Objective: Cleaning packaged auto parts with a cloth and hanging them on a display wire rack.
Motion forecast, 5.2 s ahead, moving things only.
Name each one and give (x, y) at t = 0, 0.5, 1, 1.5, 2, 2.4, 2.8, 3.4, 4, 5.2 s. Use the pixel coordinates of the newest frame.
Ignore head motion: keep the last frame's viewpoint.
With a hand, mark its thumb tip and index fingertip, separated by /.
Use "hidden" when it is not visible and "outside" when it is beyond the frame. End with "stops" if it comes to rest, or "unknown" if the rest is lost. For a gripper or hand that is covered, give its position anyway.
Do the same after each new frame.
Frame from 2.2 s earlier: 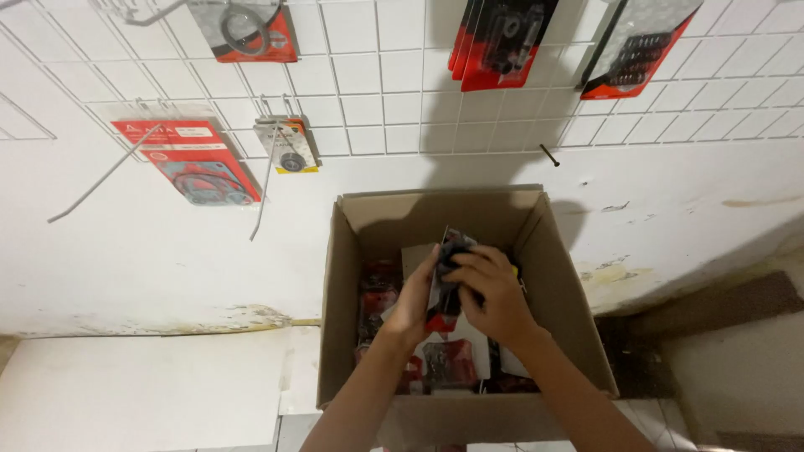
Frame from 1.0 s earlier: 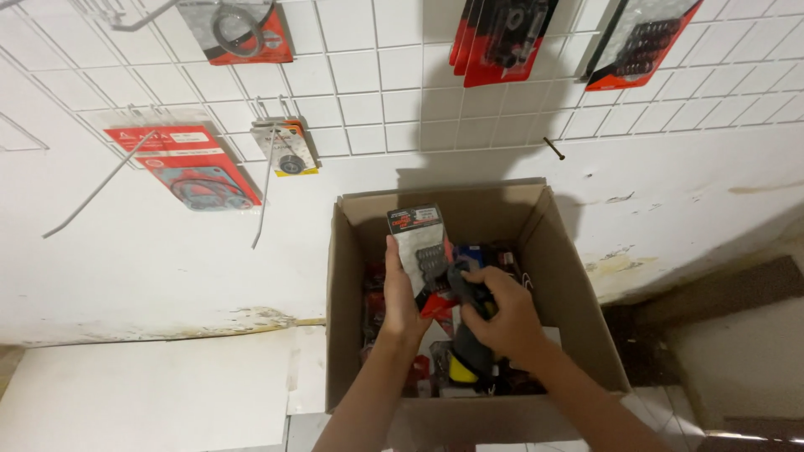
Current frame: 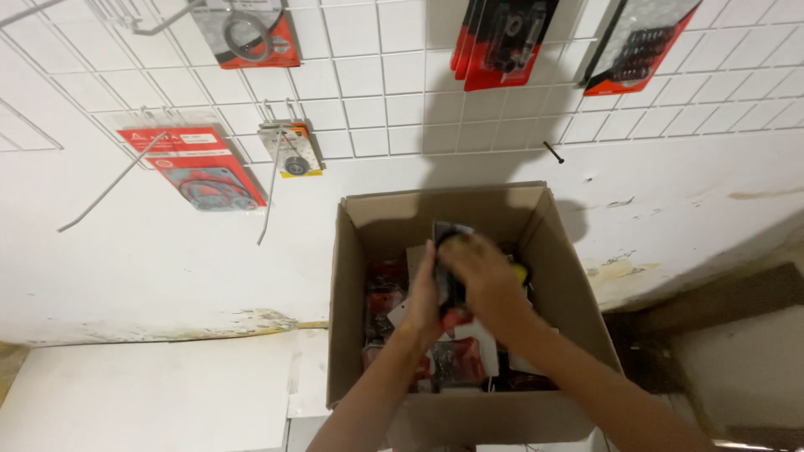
red and white packet of springs: (450, 279) (458, 284) (461, 277) (454, 273) (432, 260) (417, 252) (414, 255) (444, 279) (438, 269) (434, 248)
dark grey and yellow cloth: (471, 257) (468, 251) (493, 228) (484, 252) (478, 271) (441, 305) (438, 300) (465, 232) (451, 274) (431, 281)
left hand: (428, 240)/(462, 248) (445, 258)/(474, 269) (433, 230)/(452, 245) (429, 224)/(445, 241) (396, 240)/(438, 233) (394, 252)/(427, 238) (380, 246)/(428, 237) (427, 214)/(438, 238) (406, 236)/(443, 247) (417, 250)/(445, 234)
right hand: (462, 261)/(442, 247) (474, 265)/(450, 247) (500, 237)/(474, 218) (492, 265)/(463, 246) (487, 305)/(468, 276) (444, 314)/(427, 287) (439, 324)/(424, 295) (464, 258)/(445, 235) (467, 307)/(440, 268) (453, 306)/(428, 283)

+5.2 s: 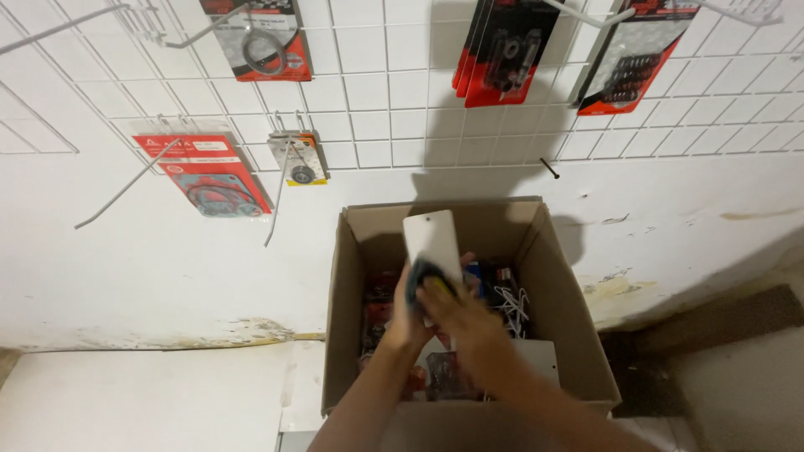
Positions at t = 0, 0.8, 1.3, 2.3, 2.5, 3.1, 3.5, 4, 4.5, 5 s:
red and white packet of springs: (433, 257) (430, 268) (442, 289) (438, 267) (443, 280) (443, 281) (448, 284) (447, 279) (442, 274) (450, 295)
dark grey and yellow cloth: (430, 289) (428, 317) (445, 239) (428, 302) (451, 275) (459, 274) (466, 271) (429, 312) (428, 308) (458, 271)
left hand: (417, 259)/(444, 245) (399, 252)/(436, 246) (417, 264)/(440, 251) (415, 266)/(445, 251) (422, 265)/(449, 255) (423, 269)/(445, 263) (431, 270)/(450, 263) (431, 265)/(468, 270) (419, 272)/(456, 265) (436, 276)/(455, 271)
right hand: (451, 314)/(427, 290) (439, 345)/(413, 325) (464, 270)/(444, 252) (441, 326)/(428, 297) (456, 315)/(442, 281) (475, 311)/(455, 277) (478, 305)/(459, 271) (425, 350)/(419, 320) (430, 347)/(426, 310) (466, 315)/(451, 273)

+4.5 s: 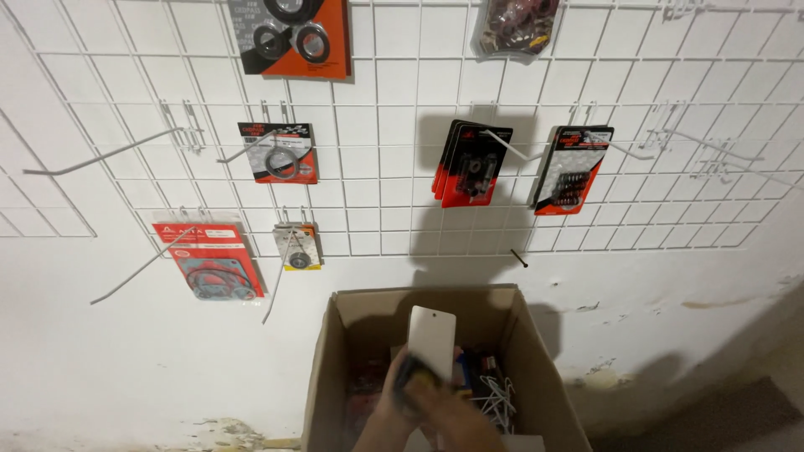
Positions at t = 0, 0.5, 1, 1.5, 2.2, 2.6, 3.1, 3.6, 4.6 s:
red and white packet of springs: (430, 352) (439, 373) (439, 375) (437, 373) (430, 356) (433, 354) (439, 367) (433, 374) (422, 355)
dark grey and yellow cloth: (416, 383) (445, 347) (445, 333) (441, 343) (417, 370) (418, 376) (447, 337) (436, 328) (420, 405)
left hand: (408, 349)/(443, 342) (425, 353)/(443, 349) (417, 358)/(438, 355) (414, 352)/(436, 349) (417, 354)/(431, 335) (411, 348)/(446, 344) (412, 346)/(448, 343) (410, 352)/(434, 347) (405, 340)/(425, 333)
right hand: (418, 426)/(414, 385) (453, 391)/(437, 348) (450, 371)/(439, 328) (451, 386)/(433, 338) (429, 368)/(404, 381) (418, 410)/(408, 374) (451, 370)/(445, 333) (445, 366)/(430, 323) (428, 446)/(405, 415)

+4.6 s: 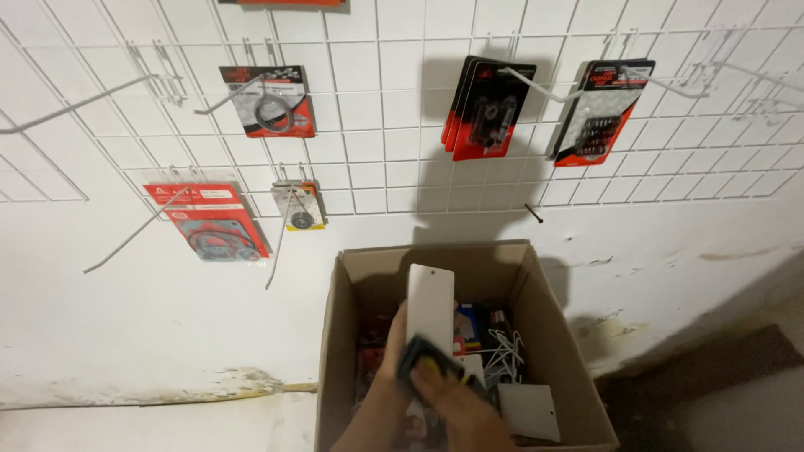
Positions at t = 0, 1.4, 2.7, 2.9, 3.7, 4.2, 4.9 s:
red and white packet of springs: (430, 316) (452, 307) (444, 310) (435, 293) (428, 305) (436, 316) (447, 332)
dark grey and yellow cloth: (430, 368) (487, 367) (491, 300) (477, 324) (480, 324) (458, 327) (450, 293)
left hand: (413, 302)/(433, 295) (437, 299)/(451, 296) (425, 287)/(451, 291) (417, 281)/(449, 284) (413, 287)/(442, 279) (400, 288)/(444, 292) (428, 299)/(457, 305)
right hand: (437, 406)/(414, 377) (490, 341)/(496, 313) (454, 312)/(445, 290) (438, 358)/(430, 341) (490, 348)/(479, 313) (462, 370)/(448, 342) (456, 326)/(437, 289)

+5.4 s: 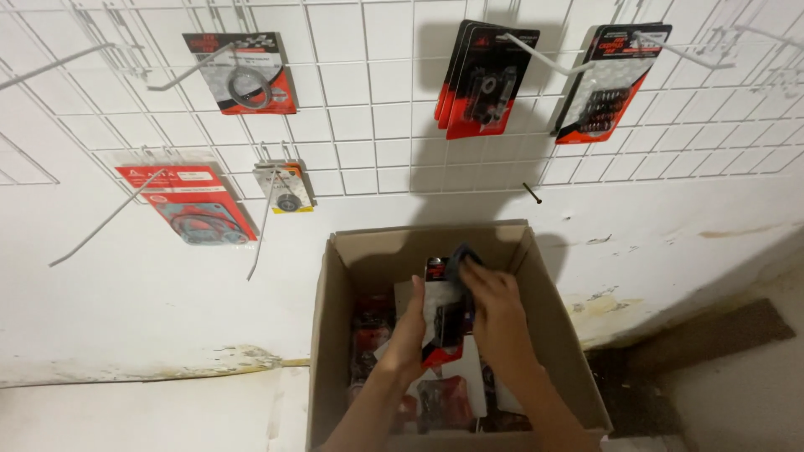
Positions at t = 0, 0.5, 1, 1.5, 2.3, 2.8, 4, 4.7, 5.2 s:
red and white packet of springs: (442, 314) (408, 290) (376, 291) (435, 288) (656, 173) (681, 147) (628, 96) (616, 99) (615, 105)
dark grey and yellow cloth: (466, 274) (463, 347) (463, 314) (437, 362) stops
left hand: (416, 278)/(438, 287) (404, 276)/(428, 264) (362, 273)/(371, 270) (401, 274)/(427, 266) (612, 182)/(614, 168) (646, 149)/(635, 151) (594, 99)/(588, 98) (572, 112)/(566, 112) (441, 273)/(443, 264)
right hand: (481, 309)/(461, 267) (460, 345)/(453, 317) (464, 303)/(457, 300) (475, 286)/(461, 279) (686, 193)/(680, 174) (698, 168)/(739, 122) (642, 125)/(669, 80) (623, 144)/(661, 95) (470, 274)/(461, 257)

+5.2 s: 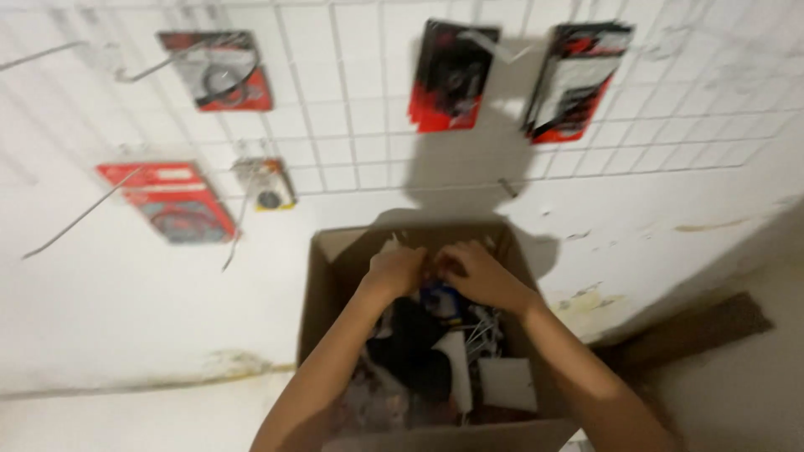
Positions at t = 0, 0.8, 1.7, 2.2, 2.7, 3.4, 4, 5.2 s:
dark grey and yellow cloth: (412, 349) (442, 277) (443, 312) (464, 313) (463, 305) (436, 282) (437, 271) (430, 284)
grey part packet with white card back: hidden (384, 357) (384, 357) (421, 342) (415, 342) (419, 353) stops
left hand: (418, 273)/(421, 264) (379, 352)/(376, 341) (386, 350)/(371, 329) (421, 377)/(412, 338) (398, 337)/(393, 334) (397, 350)/(388, 335) (399, 294)/(401, 289) (386, 246)/(426, 264)
right hand: (444, 273)/(436, 256) (457, 254)/(468, 254) (435, 297)/(450, 269) (441, 303)/(445, 276) (443, 295)/(447, 269) (450, 286)/(435, 257) (448, 274)/(440, 239) (433, 265)/(436, 241)

